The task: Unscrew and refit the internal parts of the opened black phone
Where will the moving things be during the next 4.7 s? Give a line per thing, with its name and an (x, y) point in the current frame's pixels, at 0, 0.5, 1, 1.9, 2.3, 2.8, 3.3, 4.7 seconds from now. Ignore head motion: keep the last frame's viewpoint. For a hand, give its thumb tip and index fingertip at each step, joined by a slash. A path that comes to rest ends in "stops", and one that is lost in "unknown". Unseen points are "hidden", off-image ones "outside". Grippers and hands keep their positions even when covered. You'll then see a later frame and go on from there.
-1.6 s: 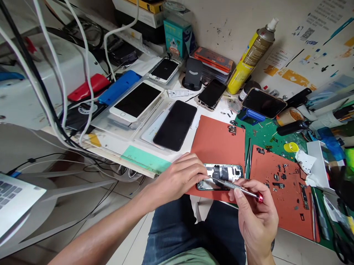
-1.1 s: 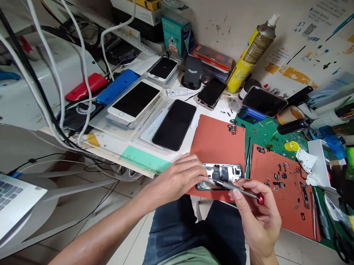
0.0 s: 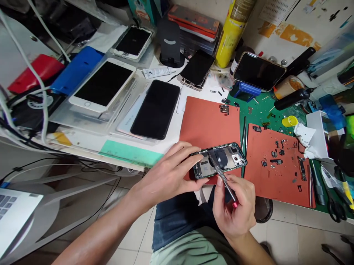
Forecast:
silver screwdriver with red cap: (224, 180) (224, 179) (224, 179) (222, 175) (219, 173) (221, 175) (221, 177) (231, 175)
right hand: (219, 181)/(227, 179) (218, 180)/(224, 177) (218, 180)/(224, 177) (219, 179)/(219, 175) (218, 175)/(220, 174) (221, 174)/(224, 170) (219, 174)/(222, 170) (228, 172)/(234, 171)

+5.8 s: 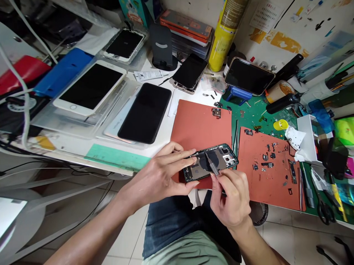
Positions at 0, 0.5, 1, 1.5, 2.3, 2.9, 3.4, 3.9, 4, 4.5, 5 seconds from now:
opened black phone: (210, 163) (210, 162) (209, 162) (210, 161) (210, 161) (207, 160) (205, 158) (204, 156) (203, 156) (202, 153) (208, 156)
silver screwdriver with red cap: (216, 174) (216, 173) (217, 172) (215, 171) (213, 166) (245, 189) (325, 190) (304, 176) (306, 175) (311, 178) (311, 178)
left hand: (197, 178)/(201, 161) (195, 177)/(201, 163) (195, 177)/(201, 163) (193, 176)/(200, 163) (191, 170)/(203, 158) (187, 172)/(199, 173) unknown
right hand: (216, 177)/(216, 175) (214, 175)/(216, 170) (213, 174)/(216, 169) (215, 179)/(212, 172) (212, 174)/(210, 173) (250, 197)/(247, 195) (338, 200)/(324, 190) (313, 181)/(302, 175) (315, 180)/(303, 175) (283, 196)/(276, 203) (285, 190)/(273, 189)

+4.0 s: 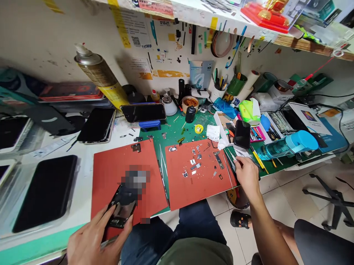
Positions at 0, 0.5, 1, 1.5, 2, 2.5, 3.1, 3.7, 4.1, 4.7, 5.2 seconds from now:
opened black phone: (127, 199) (126, 197) (133, 196) (133, 196) (132, 196) (133, 195) stops
small black phone component: hidden hidden hidden hidden hidden hidden hidden (221, 166) (198, 190) (135, 242) (133, 241)
left hand: (122, 221)/(116, 203) (131, 211)/(114, 201) (132, 220)/(120, 206) (130, 220)/(123, 204) (132, 218)/(120, 204) (131, 217)/(118, 204) (129, 218)/(118, 205) (118, 238)/(111, 226) (121, 253)/(118, 242) (140, 244)/(139, 233) (136, 242)/(137, 233)
right hand: (237, 159)/(234, 158) (204, 192)/(205, 200) (207, 185)/(204, 187) (225, 163)/(224, 165) (220, 166)/(216, 166) (212, 164)/(209, 164) (218, 165)/(217, 167) (218, 169)/(223, 169) (193, 187)/(200, 179) (134, 242)/(141, 226) (134, 236)/(143, 221)

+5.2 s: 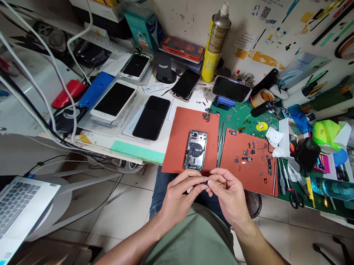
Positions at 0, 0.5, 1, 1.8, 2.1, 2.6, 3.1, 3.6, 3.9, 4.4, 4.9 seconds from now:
small black phone component: (204, 183) (199, 179) (196, 175) (194, 170) (192, 168) (191, 166) (189, 166) stops
left hand: (203, 185)/(210, 179) (198, 182)/(201, 177) (191, 177)/(198, 176) (191, 173)/(197, 170) (189, 167)/(193, 169) (189, 165)/(192, 170) (182, 167)/(187, 164) (184, 172)/(186, 169) (184, 172)/(186, 168) (182, 171)/(186, 167) (182, 169)/(187, 165)
right hand: (211, 180)/(210, 173) (205, 177)/(204, 173) (200, 172)/(197, 175) (196, 169)/(194, 170) (194, 165)/(192, 167) (191, 162)/(194, 175) (192, 163)/(194, 174) (195, 165)/(191, 169) (194, 165)/(190, 170) stops

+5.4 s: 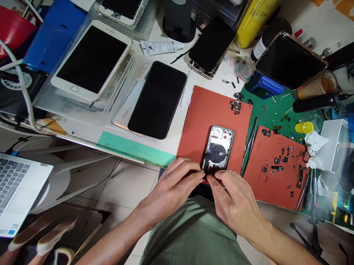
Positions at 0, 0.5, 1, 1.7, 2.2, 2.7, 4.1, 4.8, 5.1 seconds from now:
opened black phone: (217, 151) (217, 151) (218, 151) (217, 151) (218, 150) (217, 151) (219, 175) (223, 255) (222, 252)
left hand: (200, 178)/(208, 177) (201, 177)/(208, 177) (202, 178)/(208, 177) (201, 178)/(209, 177) (200, 178)/(210, 177) (200, 177)/(210, 177) (200, 191)/(186, 159) (212, 218)/(220, 199) (214, 215)/(222, 202)
right hand: (216, 181)/(205, 182) (217, 184)/(207, 178) (218, 184)/(206, 176) (218, 185)/(209, 176) (218, 175)/(213, 172) (215, 174)/(209, 175) (223, 203)/(217, 201) (228, 216)/(222, 214) (229, 214)/(223, 218)

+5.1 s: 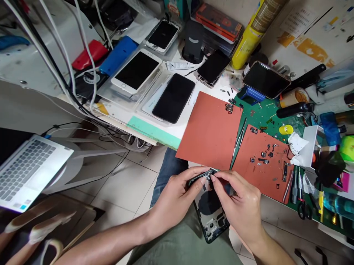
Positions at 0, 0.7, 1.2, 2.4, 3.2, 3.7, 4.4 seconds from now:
left hand: (205, 178)/(212, 171) (204, 177)/(212, 172) (205, 177)/(211, 172) (206, 173)/(210, 170) (207, 170)/(211, 169) (204, 172)/(209, 169) (206, 173)/(210, 170)

